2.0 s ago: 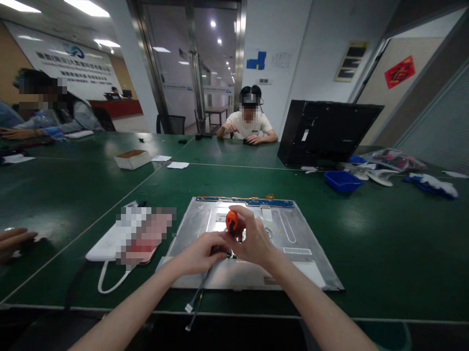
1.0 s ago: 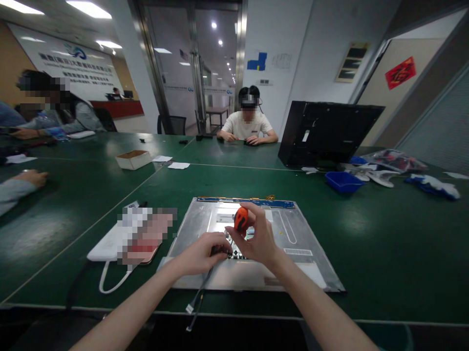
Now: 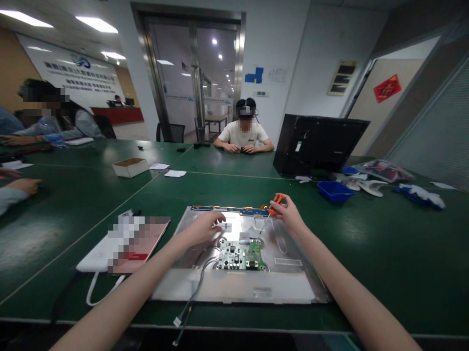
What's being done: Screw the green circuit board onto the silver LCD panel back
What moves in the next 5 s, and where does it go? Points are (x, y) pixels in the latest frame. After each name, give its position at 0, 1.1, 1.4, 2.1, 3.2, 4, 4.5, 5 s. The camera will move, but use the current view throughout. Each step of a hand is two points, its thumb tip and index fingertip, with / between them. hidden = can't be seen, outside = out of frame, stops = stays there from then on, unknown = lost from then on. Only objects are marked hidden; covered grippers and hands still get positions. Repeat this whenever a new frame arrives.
orange and black screwdriver: (273, 212) (281, 214) (283, 213) (280, 214) (274, 211) (273, 215) (270, 214) (267, 215)
left hand: (220, 228)/(225, 224) (244, 224)/(244, 224) (260, 236)/(265, 235) (263, 246)/(262, 239) (260, 242)/(259, 242) stops
right hand: (270, 202)/(276, 196) (279, 207)/(283, 202) (281, 206)/(285, 200) (278, 207)/(283, 201) (267, 214)/(275, 195) (267, 218)/(275, 199) (263, 220)/(273, 198) (265, 222)/(268, 201)

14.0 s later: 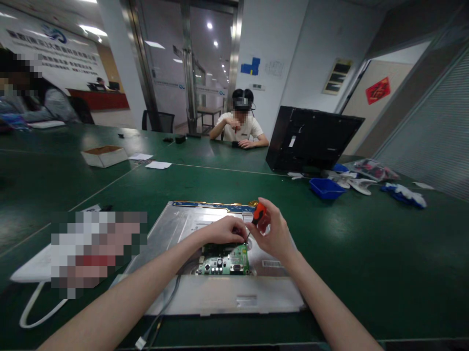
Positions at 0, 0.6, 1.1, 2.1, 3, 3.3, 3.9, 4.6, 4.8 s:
orange and black screwdriver: (256, 217) (258, 215) (260, 215) (260, 206) (253, 208) (254, 208) (255, 209) (254, 207) (252, 206)
right hand: (251, 224)/(259, 200) (252, 221)/(260, 199) (254, 218)/(259, 202) (260, 212)/(259, 192) (254, 211)/(250, 208) (251, 210)/(251, 207) (255, 213)/(252, 209) (256, 212)/(251, 205) (246, 209)/(249, 204)

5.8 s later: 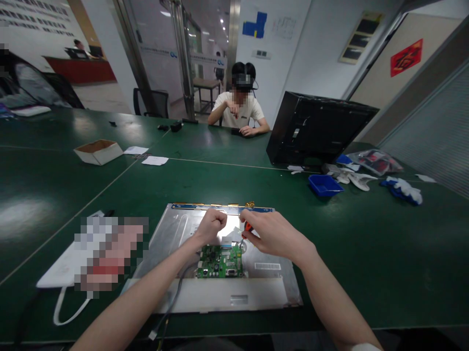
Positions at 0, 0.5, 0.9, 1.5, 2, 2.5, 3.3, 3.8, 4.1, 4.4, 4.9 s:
left hand: (220, 227)/(218, 231) (223, 234)/(224, 235) (232, 236)/(238, 237) (231, 245)/(239, 249) stops

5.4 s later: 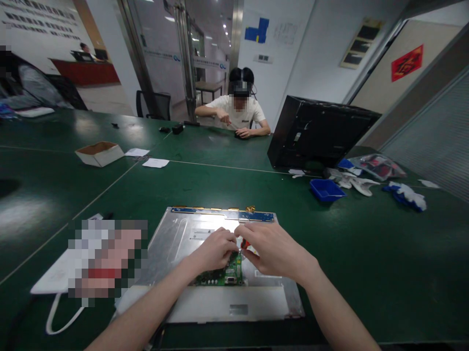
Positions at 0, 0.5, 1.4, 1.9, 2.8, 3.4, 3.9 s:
left hand: (230, 251)/(240, 255) (220, 248)/(238, 243) (216, 241)/(226, 241) (217, 243)/(226, 243) (231, 244)/(236, 245) (238, 252)/(243, 254) (238, 251)/(242, 254)
right hand: (245, 248)/(240, 242) (242, 241)/(239, 231) (241, 243)/(241, 233) (241, 244)/(240, 232) (240, 242)/(243, 235) (241, 244)/(246, 239) (243, 242)/(247, 239)

